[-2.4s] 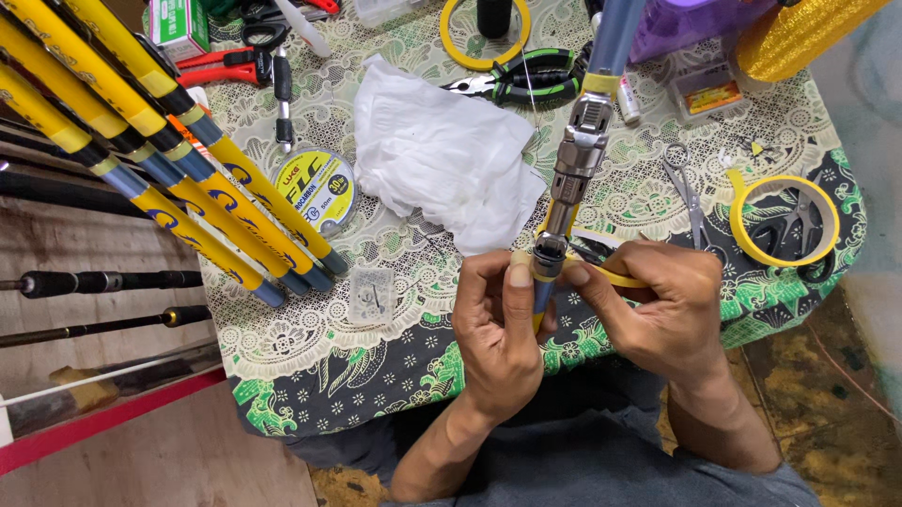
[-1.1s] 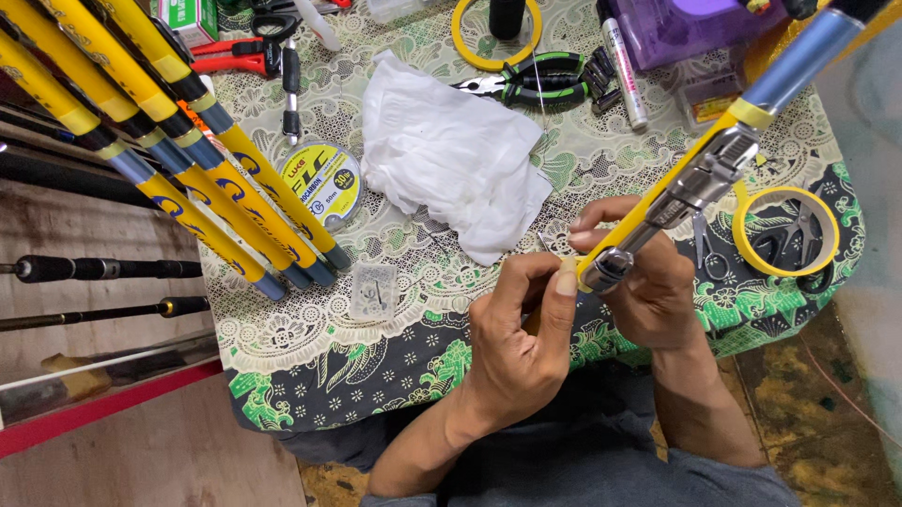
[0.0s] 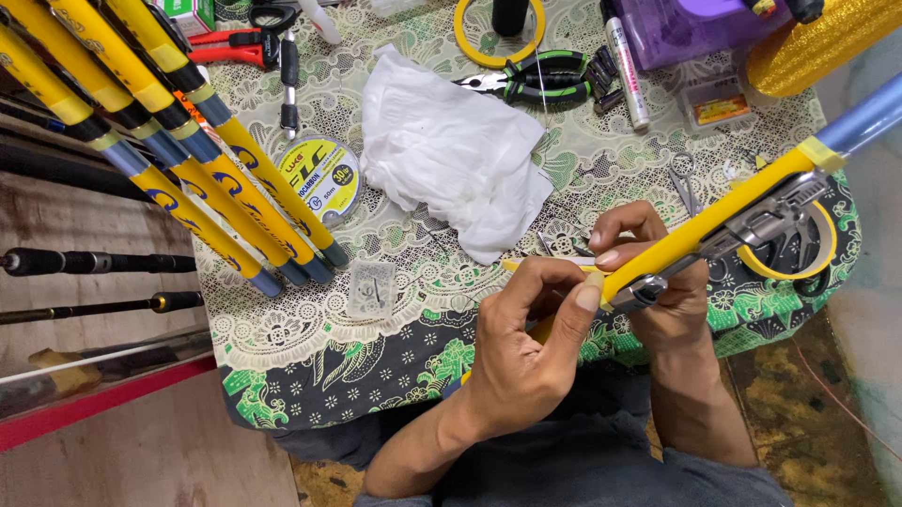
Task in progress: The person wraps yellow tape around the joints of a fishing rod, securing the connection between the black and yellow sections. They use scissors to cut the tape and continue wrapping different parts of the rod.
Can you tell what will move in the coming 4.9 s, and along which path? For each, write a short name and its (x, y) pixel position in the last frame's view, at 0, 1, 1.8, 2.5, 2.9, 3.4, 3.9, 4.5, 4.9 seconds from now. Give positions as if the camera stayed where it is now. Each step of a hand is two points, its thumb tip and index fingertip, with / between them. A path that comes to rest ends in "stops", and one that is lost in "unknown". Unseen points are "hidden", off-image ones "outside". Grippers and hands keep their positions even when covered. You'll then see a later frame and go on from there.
yellow and black fishing rod with metal reel seat: (716, 223) (702, 220) (682, 216) (585, 173) (576, 174) (574, 172) (581, 181) (550, 170) (572, 182)
thin yellow tape roll: (599, 263) (577, 265) (575, 263) (598, 267) (600, 270) (601, 267) (603, 273) stops
left hand: (592, 292)/(588, 290) (586, 318)/(595, 287) (576, 313)/(575, 271) (536, 295)/(520, 247) (531, 300)/(523, 253) (531, 314)/(519, 262) (523, 308)/(533, 306) (532, 302)/(494, 277) (527, 323)/(519, 298)
right hand: (614, 275)/(601, 262) (604, 268)/(599, 264) (586, 268)/(588, 248) (572, 273)/(592, 290) (568, 271)/(585, 299) (581, 280)/(597, 301) (579, 287)/(591, 304) (581, 287)/(596, 312) (574, 292)/(585, 307)

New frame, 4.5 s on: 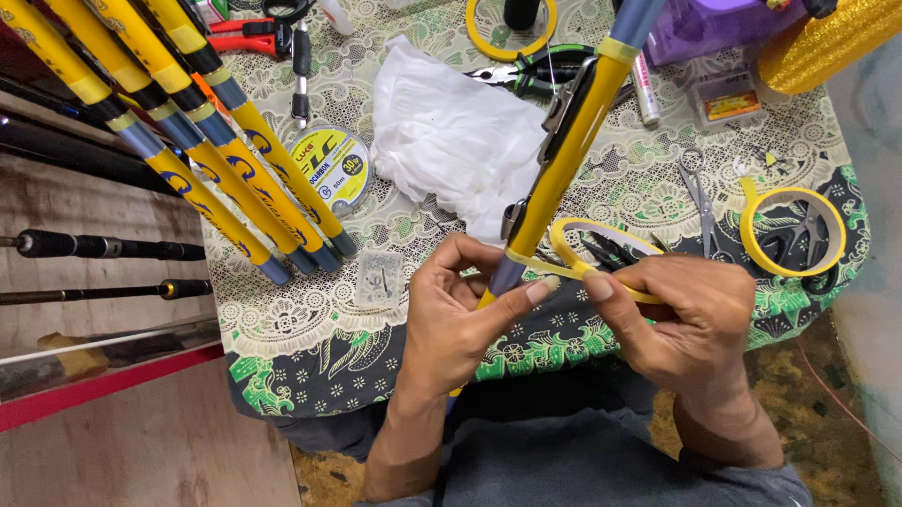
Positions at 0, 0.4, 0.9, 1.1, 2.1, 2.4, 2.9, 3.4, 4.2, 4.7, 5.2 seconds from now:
yellow and black fishing rod with metal reel seat: (564, 158) (586, 169) (593, 178) (601, 182) (623, 208) (607, 192) (598, 188) (545, 189) (573, 190) (584, 184) (562, 180)
thin yellow tape roll: (612, 261) (608, 265) (609, 269) (605, 272) (597, 273) (605, 267) (588, 264) (516, 260) (552, 285) (545, 274) (539, 263)
black thread snips: (610, 251) (610, 251) (610, 251) (610, 251) (610, 251) (610, 251) (610, 251) (631, 256) (607, 266) (558, 265) (621, 229)
left hand: (543, 289)/(504, 265) (539, 308)/(530, 284) (537, 305)/(536, 312) (534, 307)/(541, 321) (536, 284)/(559, 304) (555, 281)/(557, 278) (560, 280)/(558, 271) (534, 277)/(526, 278) (547, 285)/(546, 279) (548, 288)/(538, 280) (536, 277)/(536, 261)
right hand: (593, 274)/(607, 300) (585, 278)/(596, 294) (581, 278)/(597, 303) (579, 282)/(592, 301) (595, 301)/(582, 303) (594, 294)/(576, 286) (605, 275)/(582, 259) (617, 270)/(644, 244) (586, 292)/(651, 258) (551, 282)/(624, 276) (605, 249)/(622, 214)

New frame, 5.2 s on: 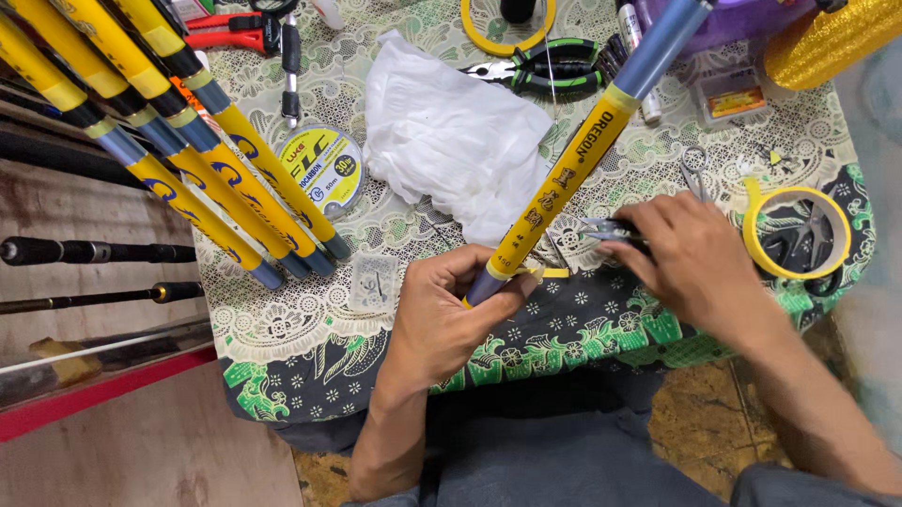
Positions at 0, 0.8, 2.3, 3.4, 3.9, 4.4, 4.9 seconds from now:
yellow and black fishing rod with metal reel seat: (560, 186) (561, 158) (566, 154) (584, 161) (586, 165) (588, 162) (569, 158)
thin yellow tape roll: (536, 272) (597, 233) (575, 277) (594, 280) (599, 282) (604, 284) (613, 275)
left hand: (532, 286)/(532, 270) (519, 263)/(517, 260) (528, 277)/(522, 227) (503, 269)/(532, 246) (518, 272)/(535, 242) (523, 271)/(533, 249) (506, 269)/(524, 248)
right hand: (604, 253)/(622, 217) (631, 254)/(596, 270) (593, 285)/(576, 272) (541, 284)/(541, 292) (543, 283)/(545, 294) (544, 284)/(547, 287) (582, 309)/(607, 324)

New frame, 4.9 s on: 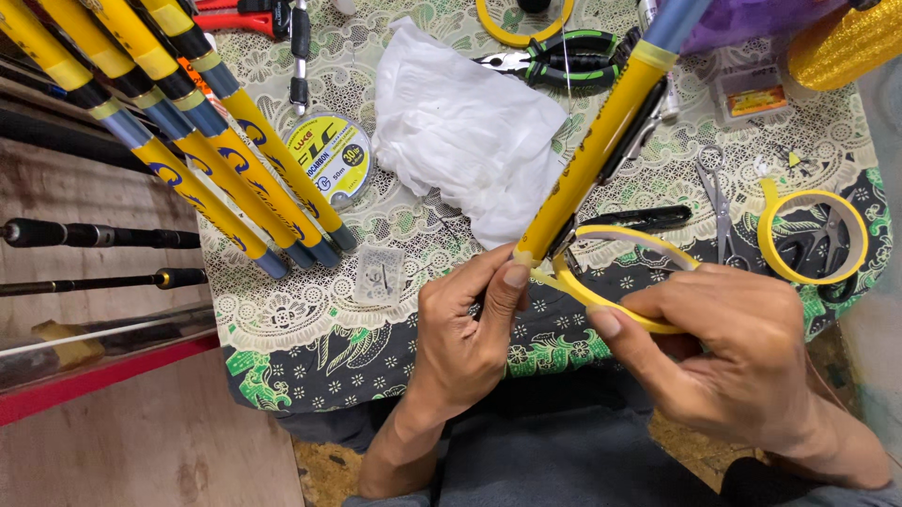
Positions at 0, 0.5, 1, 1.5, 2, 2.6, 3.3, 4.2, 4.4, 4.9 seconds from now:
yellow and black fishing rod with metal reel seat: (589, 155) (583, 163) (593, 165) (606, 168) (617, 179) (624, 177) (624, 175) (635, 178) (640, 184) (656, 201)
left hand: (520, 269)/(538, 247) (507, 272)/(541, 271) (518, 274)/(544, 299) (524, 284)/(536, 253) (555, 315)/(557, 278) (561, 304)/(550, 264) (560, 314)/(564, 276) (565, 321)/(560, 291) (561, 323)/(566, 299) (559, 330)/(587, 335)
right hand: (598, 312)/(622, 329) (598, 296)/(645, 340) (602, 301)/(647, 344) (610, 288)/(638, 324) (609, 293)/(644, 330) (614, 292)/(648, 336) (617, 292)/(647, 329) (613, 293)/(645, 337) (610, 292)/(642, 336) (606, 304)/(647, 342)

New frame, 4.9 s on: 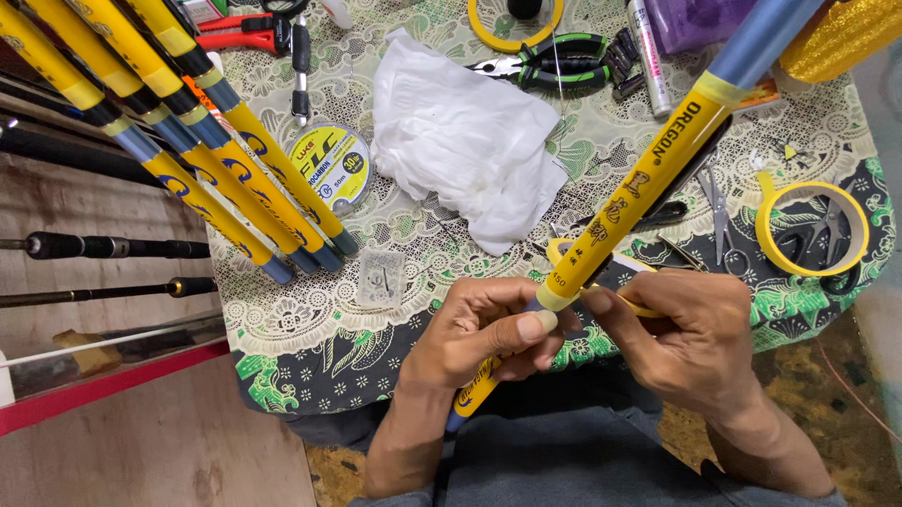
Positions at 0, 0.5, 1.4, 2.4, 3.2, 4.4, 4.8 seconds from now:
yellow and black fishing rod with metal reel seat: (634, 194) (624, 202) (569, 201) (580, 184) (566, 175) (579, 165) (604, 177)
thin yellow tape roll: (606, 276) (599, 276) (559, 296) (546, 270) (553, 272) (610, 229) (656, 229)
black thread snips: (655, 215) (655, 215) (655, 215) (586, 276) (650, 209) (647, 239) (647, 239)
left hand: (544, 322)/(574, 327) (560, 310)/(563, 291) (537, 305)/(542, 296) (547, 297)/(552, 284) (546, 282)/(538, 281) (513, 265)/(543, 274) (528, 271)/(560, 288)
right hand: (590, 297)/(634, 333) (590, 306)/(598, 322) (644, 231)/(661, 185) (576, 298)/(635, 261) (631, 236)/(645, 195) (633, 251)/(600, 264) (635, 266)/(626, 250)

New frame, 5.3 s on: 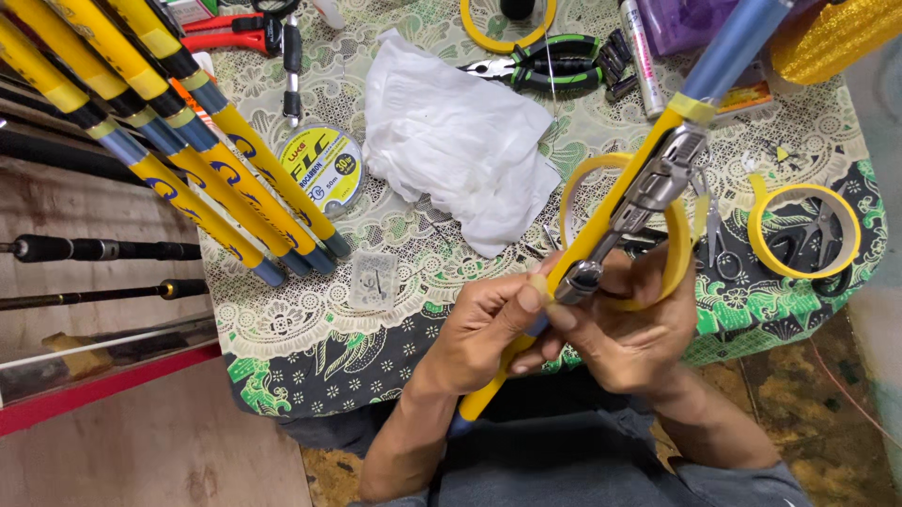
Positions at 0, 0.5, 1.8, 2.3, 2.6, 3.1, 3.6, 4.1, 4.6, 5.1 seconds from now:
yellow and black fishing rod with metal reel seat: (620, 200) (617, 196) (608, 272) (575, 344) (531, 385) (502, 359) (495, 360) stops
thin yellow tape roll: (624, 232) (606, 227) (797, 121) (799, 85) (694, 156) (645, 204) (586, 270) (581, 302) (588, 314) (590, 314)
left hand: (534, 296)/(569, 322) (538, 292)/(566, 321) (545, 347)/(555, 359) (538, 402)/(546, 360) (603, 371)/(601, 308) (562, 326)/(536, 243) (521, 303)/(529, 254) (481, 286)/(530, 269) (484, 290)/(533, 297) (493, 291)/(534, 299)
right hand: (556, 314)/(634, 292) (560, 318)/(625, 284) (806, 180)/(799, 199) (775, 90)/(813, 133) (664, 179)/(707, 199) (731, 188)/(689, 144) (615, 285)/(598, 265) (537, 323)/(530, 329) (524, 317)/(518, 331) (526, 313)/(516, 318)

